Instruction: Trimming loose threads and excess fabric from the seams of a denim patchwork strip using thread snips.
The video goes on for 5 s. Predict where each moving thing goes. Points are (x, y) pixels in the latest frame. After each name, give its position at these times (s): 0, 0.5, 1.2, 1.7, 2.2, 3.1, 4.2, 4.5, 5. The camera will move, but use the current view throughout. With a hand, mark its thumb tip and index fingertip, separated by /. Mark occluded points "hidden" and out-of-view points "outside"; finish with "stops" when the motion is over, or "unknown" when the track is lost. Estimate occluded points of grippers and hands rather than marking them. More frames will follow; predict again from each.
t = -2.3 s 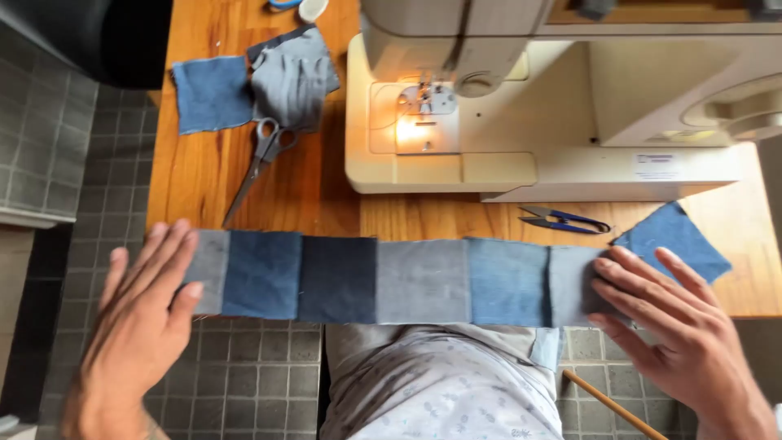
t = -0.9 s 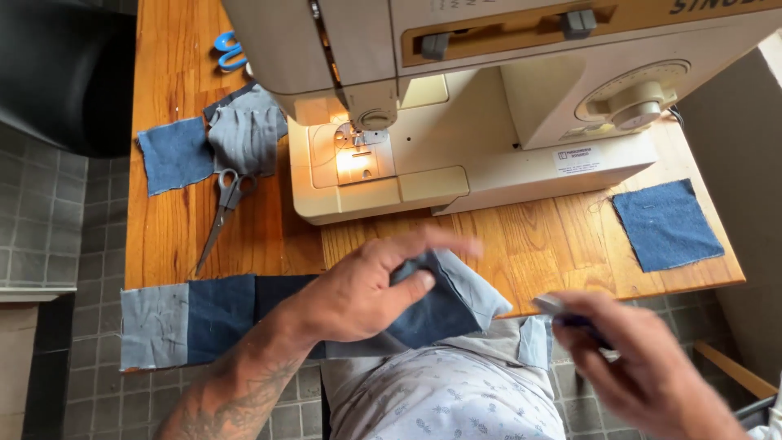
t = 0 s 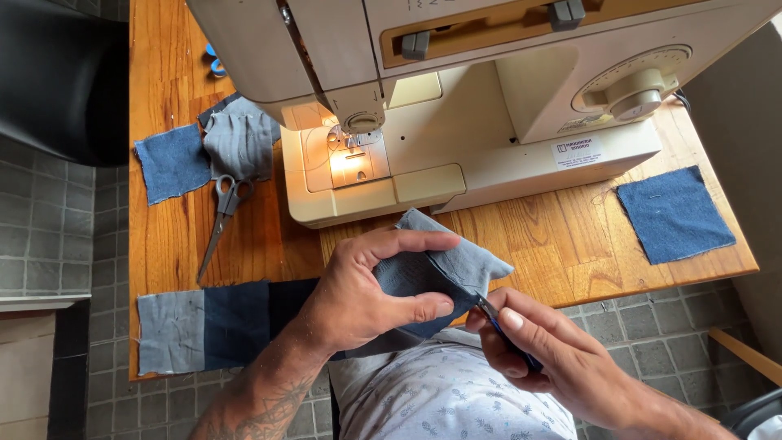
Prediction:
denim patchwork strip: (305, 312) (300, 312) (295, 311) (295, 311) (300, 307) (299, 308) (309, 326) (311, 328) (313, 332)
blue-handled thread snips: (505, 329) (518, 320) (497, 289) (493, 286) (493, 287) (490, 288) (510, 286) (514, 282) (542, 278)
left hand: (452, 303)/(454, 243) (441, 289)/(432, 222) (438, 283)/(423, 208) (441, 284)/(424, 208) (438, 283)/(425, 201) (439, 281)/(425, 203) (447, 322)/(450, 303) (435, 297)/(434, 308) (437, 307)/(433, 317)
right hand: (505, 314)/(473, 334) (501, 331)/(508, 284) (498, 306)/(499, 263) (494, 301)/(497, 258) (496, 304)/(495, 259) (492, 302)/(494, 262) (484, 302)/(484, 307) (487, 292)/(485, 309) (497, 275)/(496, 275)

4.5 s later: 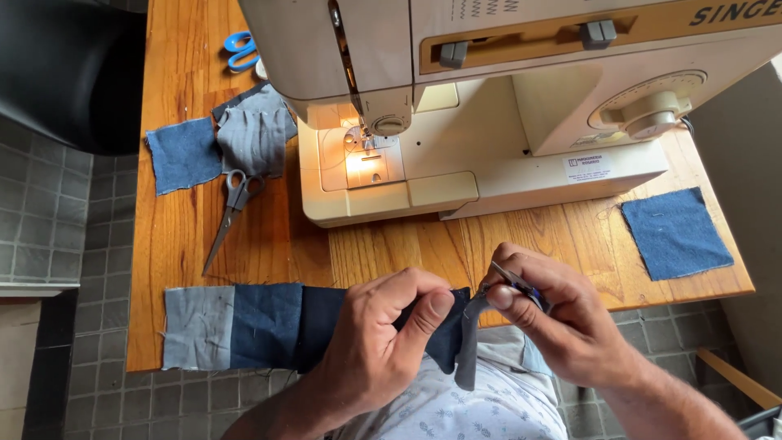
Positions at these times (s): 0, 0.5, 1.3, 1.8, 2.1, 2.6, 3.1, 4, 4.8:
denim patchwork strip: (324, 323) (325, 327) (310, 308) (292, 303) stops
blue-handled thread snips: (523, 287) (549, 285) (505, 276) (499, 307) (463, 305) (459, 302) (467, 305) (455, 297) (457, 296)
left hand: (448, 297)/(444, 309) (451, 307)/(443, 318) (453, 330)/(470, 305) (439, 319)/(462, 259) (450, 322)/(474, 260) (452, 324)/(479, 261) (446, 322)/(480, 254) (451, 322)/(490, 255) (454, 321)/(490, 250)
right hand: (498, 296)/(494, 313) (506, 280)/(504, 281) (469, 274)/(464, 271) (490, 334)/(495, 267) (474, 329)/(469, 288) (502, 340)/(468, 293) (502, 347)/(476, 295) (495, 336)/(465, 291) (499, 331)/(469, 290)

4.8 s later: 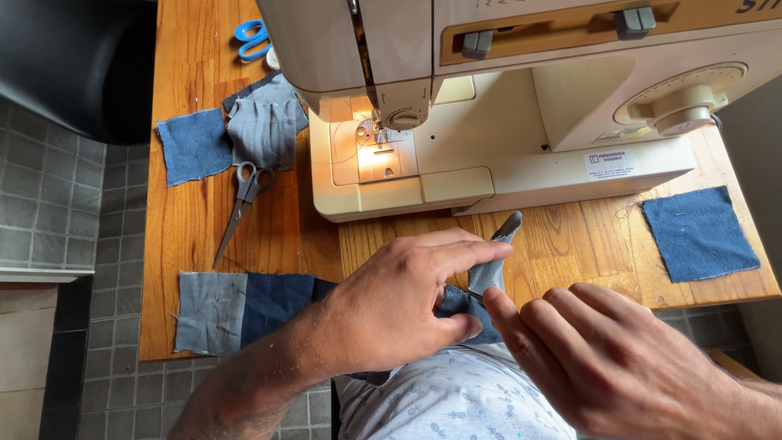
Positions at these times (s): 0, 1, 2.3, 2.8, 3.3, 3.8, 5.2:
denim patchwork strip: (309, 297) (304, 296) (304, 296) (309, 299) (330, 305) (318, 304) (346, 307)
blue-handled thread snips: (477, 296) (483, 308) (477, 303) (544, 268) (559, 251) (579, 306) (520, 326)
left hand: (472, 320)/(511, 249) (459, 326)/(509, 245) (461, 326)/(515, 245) (464, 322)/(494, 239) (495, 330)/(492, 330) (473, 312)/(497, 264) (490, 306)/(502, 253)
right hand: (520, 333)/(489, 290) (525, 338)/(496, 299) (512, 336)/(493, 299) (540, 281)/(523, 251) (546, 260)/(544, 234) (547, 310)/(551, 278) (499, 337)/(506, 318)

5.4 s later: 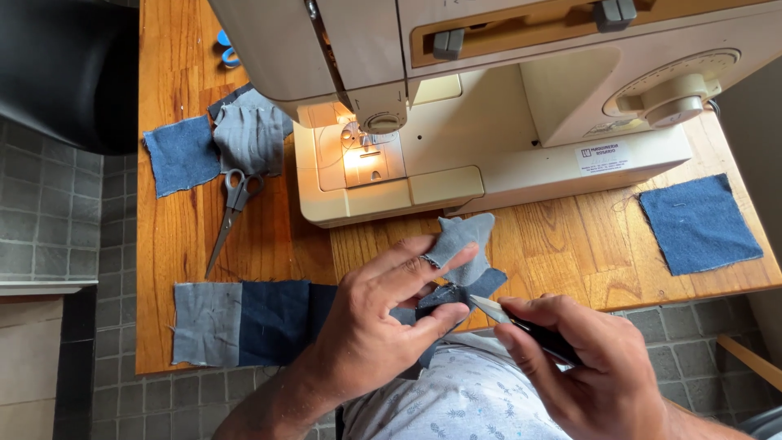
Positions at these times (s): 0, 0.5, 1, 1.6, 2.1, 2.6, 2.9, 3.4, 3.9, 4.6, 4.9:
denim patchwork strip: (321, 315) (325, 317) (319, 320) (337, 316) (331, 310) (333, 302) (335, 301) (352, 296) (342, 306) stops
blue-handled thread snips: (523, 328) (507, 320) (539, 293) (553, 274) (558, 263) (530, 248) (538, 284) (518, 295) (515, 286) (511, 286) (517, 281)
left hand: (468, 308)/(472, 248) (463, 297)/(479, 255) (461, 291)/(448, 225) (459, 289)/(447, 272) (448, 283)/(461, 270) (440, 272)/(431, 264) (421, 271)/(417, 268) (441, 287)/(450, 226) (479, 308)/(465, 298) (460, 291)/(459, 286) (444, 278)/(446, 280)
right hand: (505, 340)/(513, 313) (484, 328)/(494, 303) (526, 299)/(522, 275) (514, 279)/(502, 288) (518, 260)/(506, 246) (502, 257)/(505, 239) (505, 293)/(492, 274) (485, 304)/(479, 299) (485, 303)/(482, 296) (468, 315)/(482, 301) (483, 295)/(489, 292)

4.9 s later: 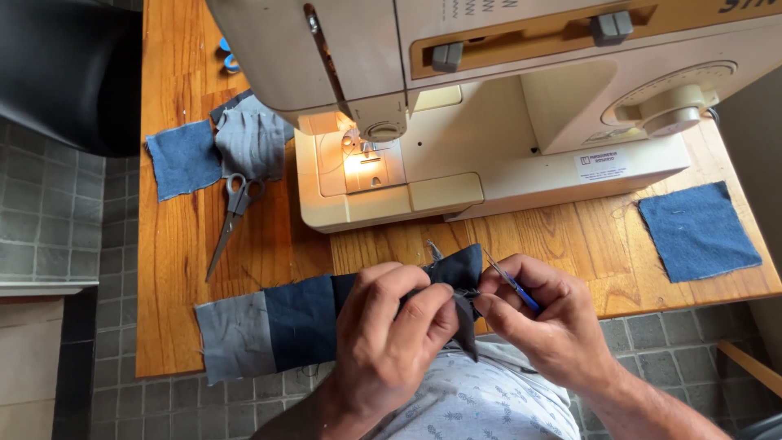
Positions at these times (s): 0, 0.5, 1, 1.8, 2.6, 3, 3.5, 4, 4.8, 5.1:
blue-handled thread snips: (516, 287) (522, 286) (515, 278) (495, 318) (507, 304) (519, 290) (503, 264) (517, 277) (504, 288) (504, 285)
left hand: (442, 285)/(444, 286) (435, 298)/(432, 307) (443, 297)/(443, 296) (449, 291)/(448, 291) (456, 305)/(456, 302) (438, 305)/(432, 303) (472, 314)/(450, 304) (437, 269)/(435, 269) (456, 298)/(439, 284) (453, 295)/(436, 282)
right hand: (481, 301)/(487, 299) (480, 322)/(483, 287) (519, 301)/(496, 284) (490, 330)/(494, 295) (475, 321)/(481, 306) (496, 308)/(504, 310) (500, 298)/(518, 302) (495, 290)/(488, 283) (507, 308)/(498, 271) (509, 300)/(500, 271)

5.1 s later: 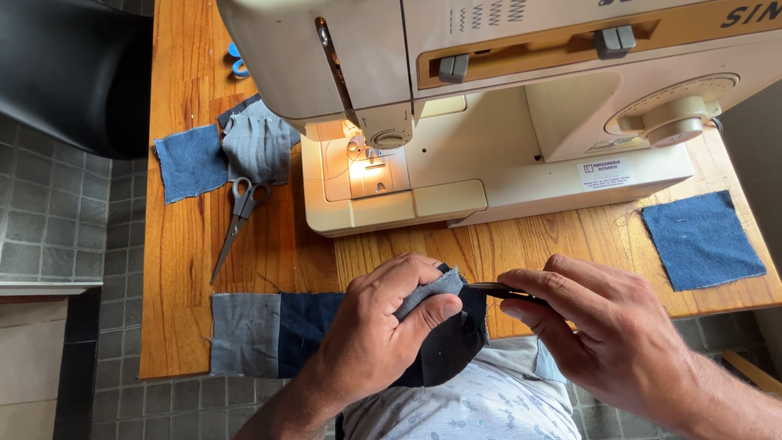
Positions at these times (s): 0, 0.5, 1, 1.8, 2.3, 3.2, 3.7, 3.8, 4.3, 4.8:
blue-handled thread snips: (505, 292) (529, 278) (521, 293) (502, 298) (536, 280) (496, 295) (496, 295) (497, 297) (526, 276) (513, 294)
left hand: (454, 301)/(438, 287) (450, 290)/(448, 278) (437, 288)/(434, 287) (447, 294)/(439, 284) (440, 296)/(447, 271) (437, 285)/(437, 282) (437, 287)/(435, 282) (438, 286)/(436, 284) (439, 292)/(444, 279) (427, 278)/(428, 278)
right hand: (510, 307)/(501, 278) (493, 299)/(488, 295) (513, 317)/(508, 273) (506, 312)/(495, 288) (497, 299)/(496, 304) (499, 318)/(497, 284) (499, 318)/(497, 283) (502, 315)/(498, 284) (492, 295)/(484, 292) (508, 318)/(512, 277)

